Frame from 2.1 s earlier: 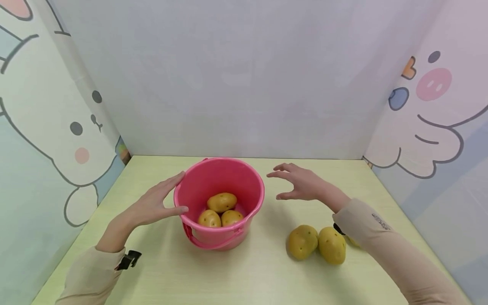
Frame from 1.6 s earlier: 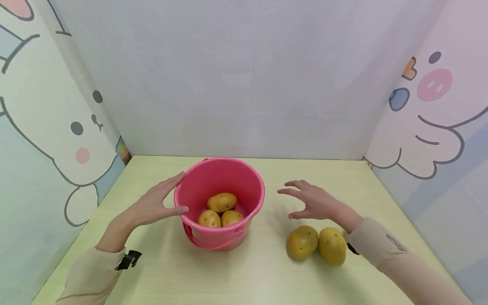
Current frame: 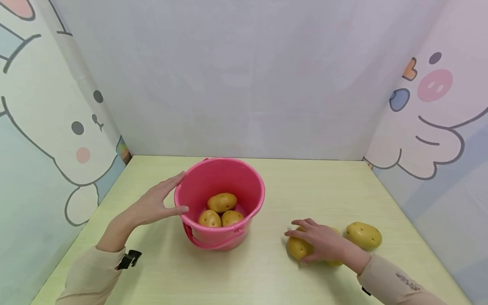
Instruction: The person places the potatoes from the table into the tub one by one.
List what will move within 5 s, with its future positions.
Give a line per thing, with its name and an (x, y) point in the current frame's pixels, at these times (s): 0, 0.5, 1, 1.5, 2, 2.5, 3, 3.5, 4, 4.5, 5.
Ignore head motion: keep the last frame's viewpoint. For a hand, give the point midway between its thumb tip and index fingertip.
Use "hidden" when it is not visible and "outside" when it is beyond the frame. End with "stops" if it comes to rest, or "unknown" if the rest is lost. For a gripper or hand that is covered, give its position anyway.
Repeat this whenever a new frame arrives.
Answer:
yellow potato: (302, 244) (302, 244) (302, 242) (302, 235) (304, 225) (305, 215) (306, 207) (305, 198) (304, 189) (299, 183) (290, 176)
right hand: (295, 253) (295, 254) (295, 249) (294, 242) (296, 232) (297, 221) (299, 214) (298, 205) (297, 195) (291, 190) (281, 182)

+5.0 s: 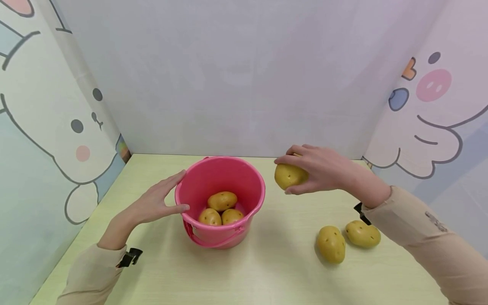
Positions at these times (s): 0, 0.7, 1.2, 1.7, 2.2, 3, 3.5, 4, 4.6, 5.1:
yellow potato: (291, 175) (267, 166) (247, 164) (231, 163) (224, 164) (219, 173) (219, 201) stops
right hand: (282, 180) (258, 171) (239, 169) (223, 168) (214, 168) (206, 176) (212, 175) (221, 171) (242, 168) (259, 171)

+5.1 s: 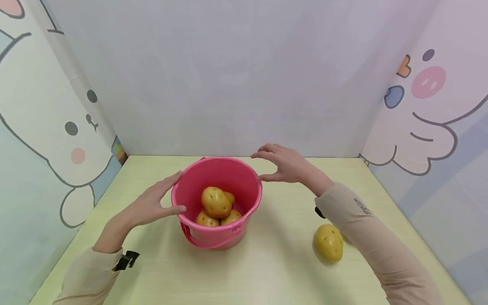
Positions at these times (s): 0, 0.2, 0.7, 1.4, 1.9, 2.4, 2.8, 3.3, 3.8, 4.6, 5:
right hand: (256, 170) (264, 173) (283, 181) (315, 193) (333, 205) (347, 218) (349, 229) (352, 233) (353, 235) (355, 232) (356, 229)

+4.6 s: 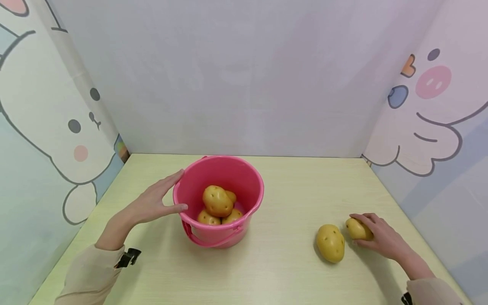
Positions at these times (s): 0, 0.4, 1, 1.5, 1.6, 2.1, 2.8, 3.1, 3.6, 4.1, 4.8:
yellow potato: (362, 230) (363, 227) (360, 223) (356, 220) (354, 219) (344, 215) (325, 204) (317, 198) (307, 185) (291, 171) (261, 160)
right hand: (357, 233) (358, 230) (355, 228) (350, 224) (349, 223) (339, 219) (319, 210) (312, 204) (301, 192) (284, 179) (254, 167)

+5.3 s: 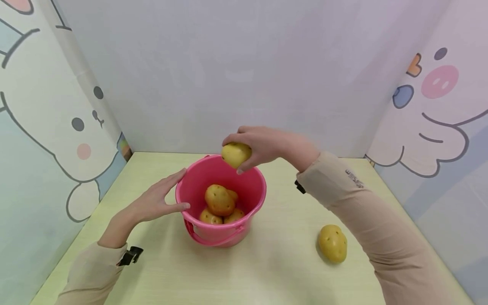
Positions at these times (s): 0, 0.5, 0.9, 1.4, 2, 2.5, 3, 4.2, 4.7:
yellow potato: (238, 155) (221, 156) (216, 164) (219, 177) (226, 177) stops
right hand: (231, 162) (215, 164) (209, 172) (209, 176) (220, 170) (234, 170) (255, 176) (310, 218) (322, 237)

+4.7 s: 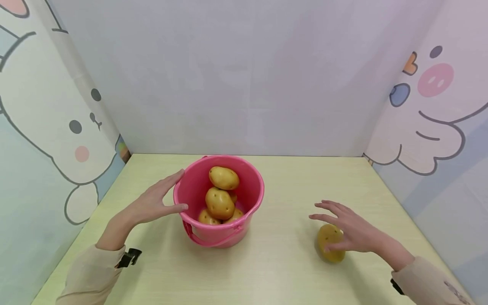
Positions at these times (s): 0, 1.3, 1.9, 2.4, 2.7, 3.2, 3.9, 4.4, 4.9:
yellow potato: (331, 243) (331, 243) (330, 236) (329, 224) (329, 215) (327, 197) (314, 174) (297, 163) (272, 164)
right hand: (319, 236) (326, 253) (325, 242) (324, 228) (324, 219) (322, 203) (309, 180) (291, 170) (266, 171)

